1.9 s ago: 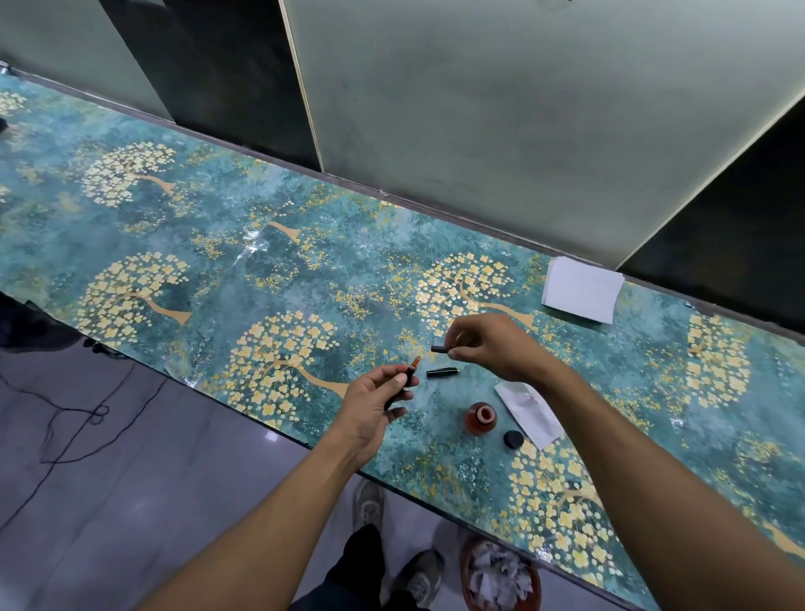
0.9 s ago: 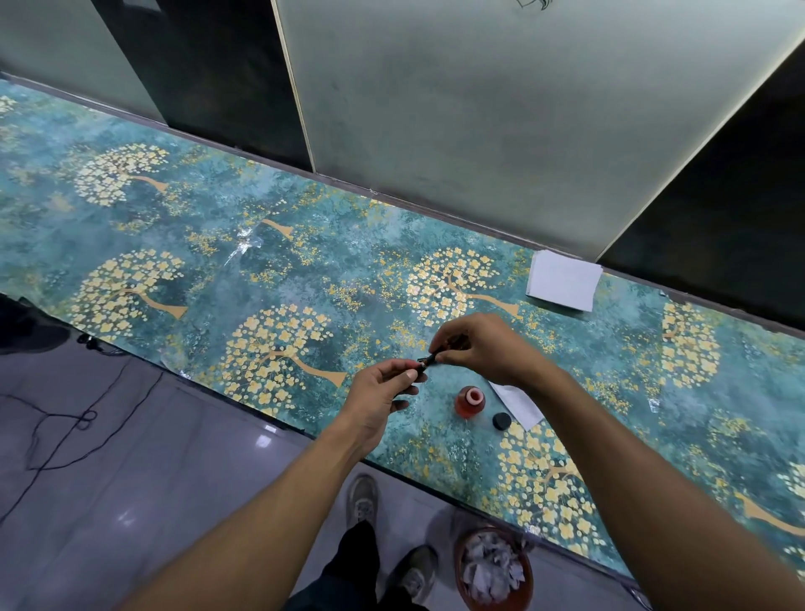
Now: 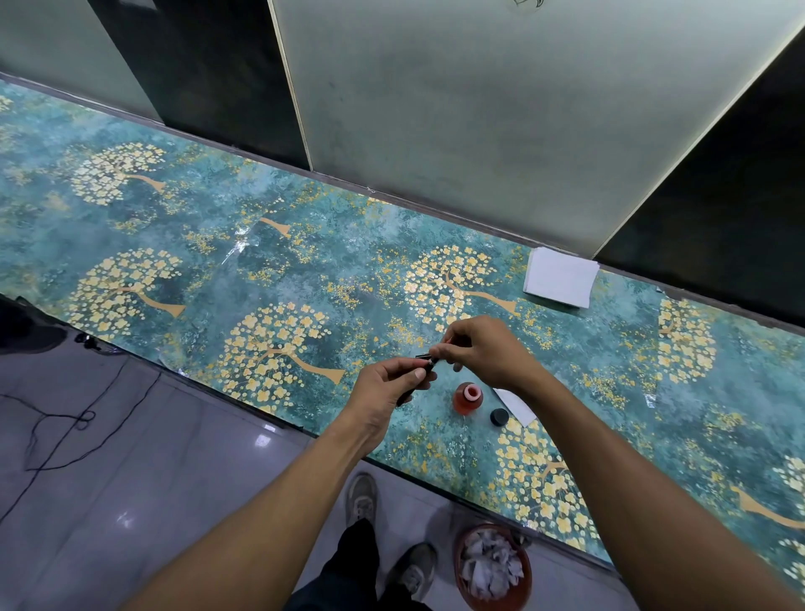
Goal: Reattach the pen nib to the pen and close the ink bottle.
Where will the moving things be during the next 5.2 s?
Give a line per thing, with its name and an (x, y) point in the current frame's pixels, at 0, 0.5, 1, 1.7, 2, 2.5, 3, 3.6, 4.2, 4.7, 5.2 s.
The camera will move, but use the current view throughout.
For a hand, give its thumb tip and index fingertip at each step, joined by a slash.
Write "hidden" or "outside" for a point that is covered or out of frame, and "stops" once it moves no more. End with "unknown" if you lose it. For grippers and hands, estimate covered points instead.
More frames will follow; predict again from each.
black fountain pen body: (413, 383) (414, 381) (413, 384) (410, 384) (413, 390) (410, 387) (394, 376) (382, 376) (406, 387) (422, 398) (424, 392)
small black pen nib section: (431, 362) (429, 360) (427, 361) (426, 360) (428, 366) (423, 362) (408, 345) (396, 349) hidden hidden hidden
black pen cap: (431, 354) (431, 354) (431, 354) (431, 354) (431, 354) (431, 354) (431, 354) (423, 327) (434, 352) (440, 360) (438, 367)
left hand: (422, 373)/(427, 367) (425, 374)/(425, 365) (423, 374)/(424, 367) (424, 378)/(422, 366) (425, 384)/(425, 370) (420, 380)/(420, 366) (400, 373)/(401, 363) (385, 373)/(386, 366) (410, 388)/(412, 381) (427, 391)/(430, 378) (425, 391)/(424, 384)
right hand: (430, 349)/(443, 357) (431, 350)/(439, 351) (430, 351)/(436, 351) (427, 349)/(430, 351) (420, 350)/(441, 361) (422, 351)/(428, 356) (433, 334)/(439, 333) (428, 333)/(433, 331) (437, 337)/(450, 347) (435, 352)/(453, 368) (491, 393)/(500, 389)

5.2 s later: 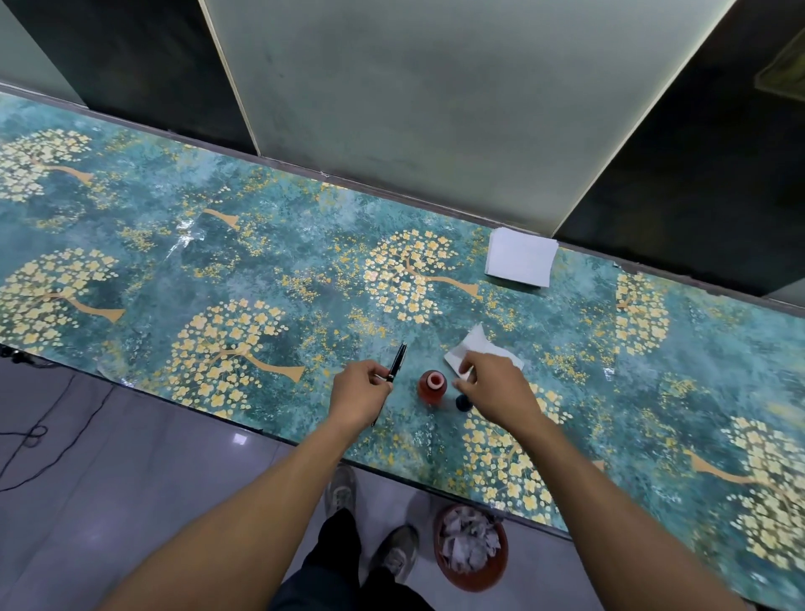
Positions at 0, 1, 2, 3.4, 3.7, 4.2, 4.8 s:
round black ink bottle cap: (463, 403) (463, 398) (435, 378) stops
left hand: (387, 382)/(386, 376) (410, 388)/(403, 366) (422, 390)/(435, 374) (429, 395)/(436, 374) (425, 393)/(434, 375) (423, 390)/(435, 376) (432, 398)/(431, 370)
right hand: (454, 380)/(462, 375) (467, 401)/(468, 392) (424, 374)/(445, 375) (429, 382)/(440, 370) (427, 376)/(448, 375) (429, 377)/(442, 373) (495, 385)/(500, 366)

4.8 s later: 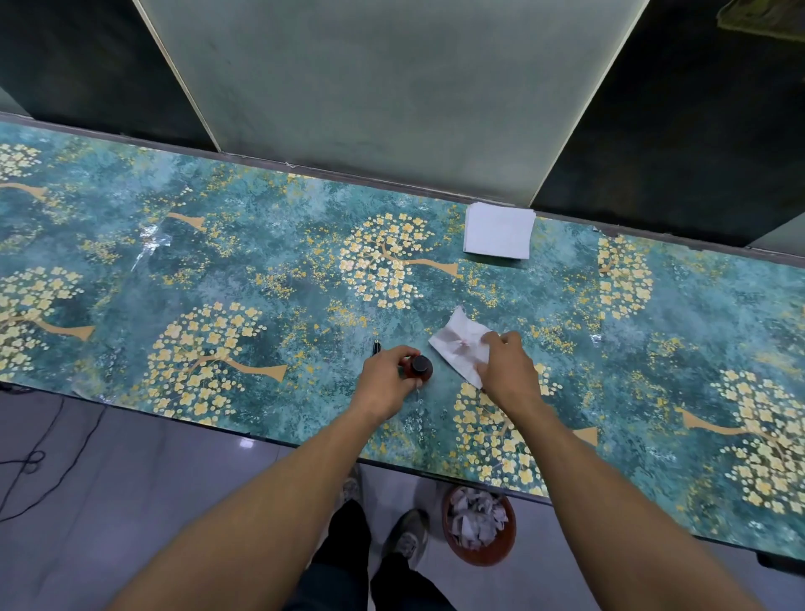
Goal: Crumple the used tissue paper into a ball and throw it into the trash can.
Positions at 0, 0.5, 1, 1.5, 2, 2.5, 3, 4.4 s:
used white tissue: (463, 345) (476, 378) (519, 454) (497, 504) (454, 581) outside outside outside
left hand: (418, 383)/(415, 355) (451, 423)/(441, 417) (503, 432)/(509, 421) (487, 474)/(488, 467) (449, 518)/(456, 517) (468, 602)/(463, 588) outside outside
right hand: (482, 363)/(486, 344) (496, 386)/(495, 388) (509, 438)/(511, 442) (481, 473)/(483, 432) (463, 524)/(462, 513) (474, 605)/(469, 597) outside outside

